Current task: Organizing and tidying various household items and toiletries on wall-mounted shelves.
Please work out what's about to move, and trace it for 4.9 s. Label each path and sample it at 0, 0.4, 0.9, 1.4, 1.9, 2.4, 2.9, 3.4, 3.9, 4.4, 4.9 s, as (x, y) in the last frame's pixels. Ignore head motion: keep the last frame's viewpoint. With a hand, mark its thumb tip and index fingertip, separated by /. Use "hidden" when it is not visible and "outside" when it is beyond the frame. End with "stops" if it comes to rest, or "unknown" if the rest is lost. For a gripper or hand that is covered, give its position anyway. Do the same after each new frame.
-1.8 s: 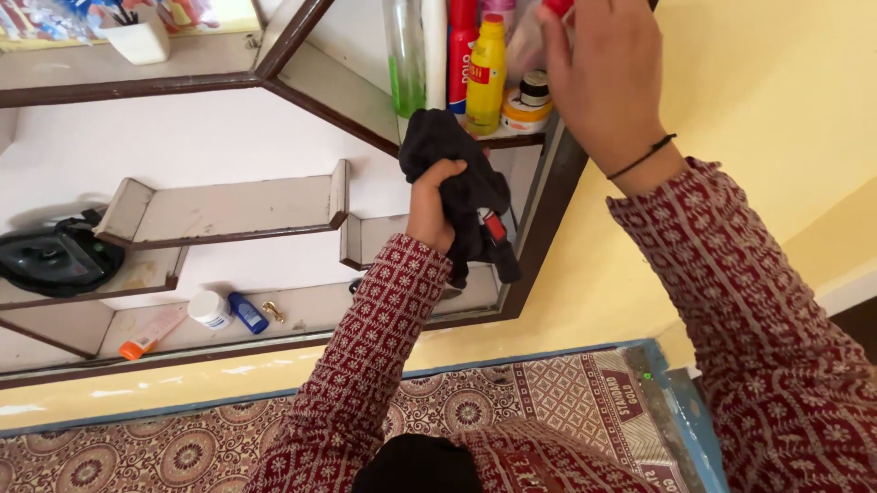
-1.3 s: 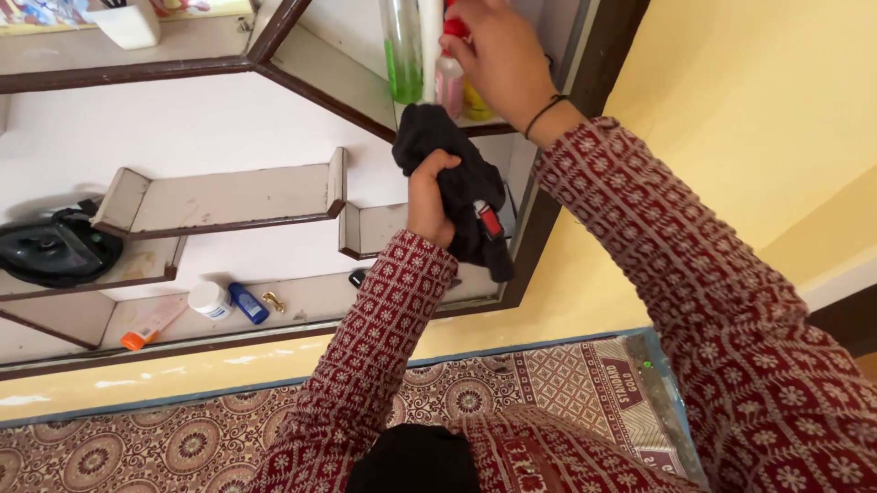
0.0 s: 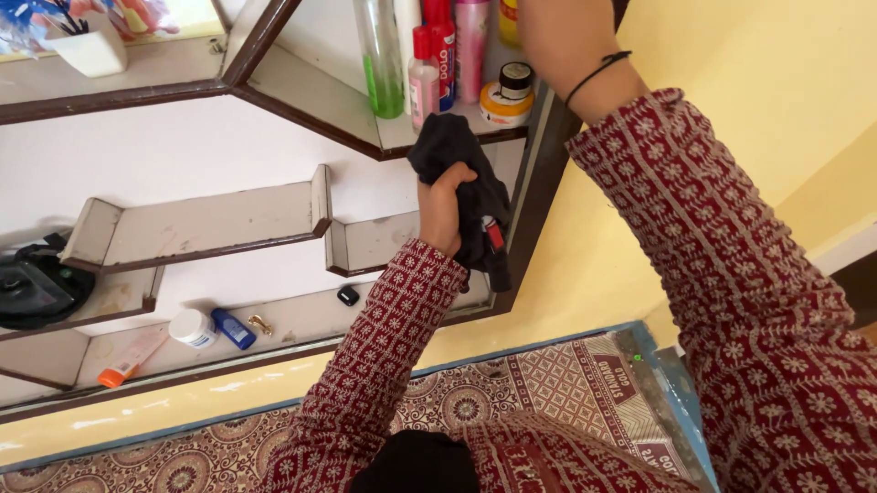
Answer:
black cloth: (463, 185) (448, 186) (446, 186) (450, 181) (448, 183) (454, 184) (452, 175) (447, 188) (453, 186) (477, 190) (487, 185)
small pink bottle with red cap: (425, 84) (425, 84) (425, 84) (425, 84) (425, 84) (425, 84) (425, 84) (446, 72) (482, 67) (523, 61) hidden
yellow bottle: (510, 19) (505, 17) (503, 62) (515, 45) stops
left hand: (464, 176)/(464, 159) (446, 174)/(441, 155) (444, 171)/(448, 156) (449, 162)/(455, 150) (443, 166)/(448, 153) (449, 168)/(459, 159) (446, 159)/(455, 152) (444, 177)/(455, 157) (462, 170)/(442, 148) (489, 176)/(471, 153) (498, 173)/(486, 152)
right hand: (532, 5)/(531, 2) (519, 39)/(516, 6) (522, 33)/(520, 13) (516, 144)/(512, 107) (513, 139)/(530, 94) (503, 151)/(521, 106) (485, 130)/(527, 80) (434, 48)/(451, 32) (502, 4)/(507, 27) (539, 26)/(548, 37) (529, 38)/(539, 41)

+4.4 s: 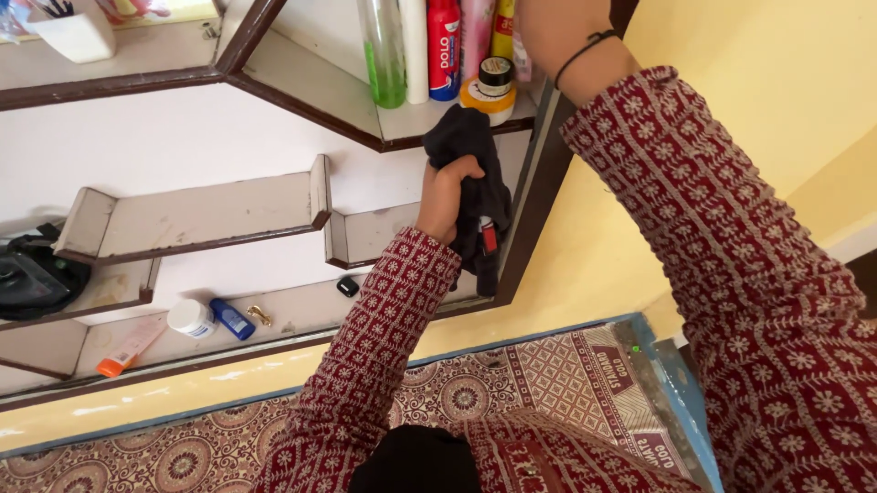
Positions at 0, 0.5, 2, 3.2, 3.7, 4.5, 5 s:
black cloth: (473, 185) (483, 180) (394, 341) (238, 443) (321, 289) (317, 299) (317, 299)
blue lotion bottle: (232, 319) (232, 319) (232, 319) (232, 319) (232, 319) (229, 334) (182, 358)
left hand: (484, 170)/(466, 146) (494, 167)/(482, 146) (365, 309)/(366, 329) (210, 428)/(241, 429) (200, 389)/(216, 381) (205, 429)/(215, 424) (99, 367)/(140, 346)
right hand: (537, 18)/(546, 29) (527, 30)/(537, 34) (398, 321)/(395, 295) (254, 462)/(213, 427) (297, 316)/(286, 307) (215, 330)/(228, 322) (174, 327)/(176, 352)

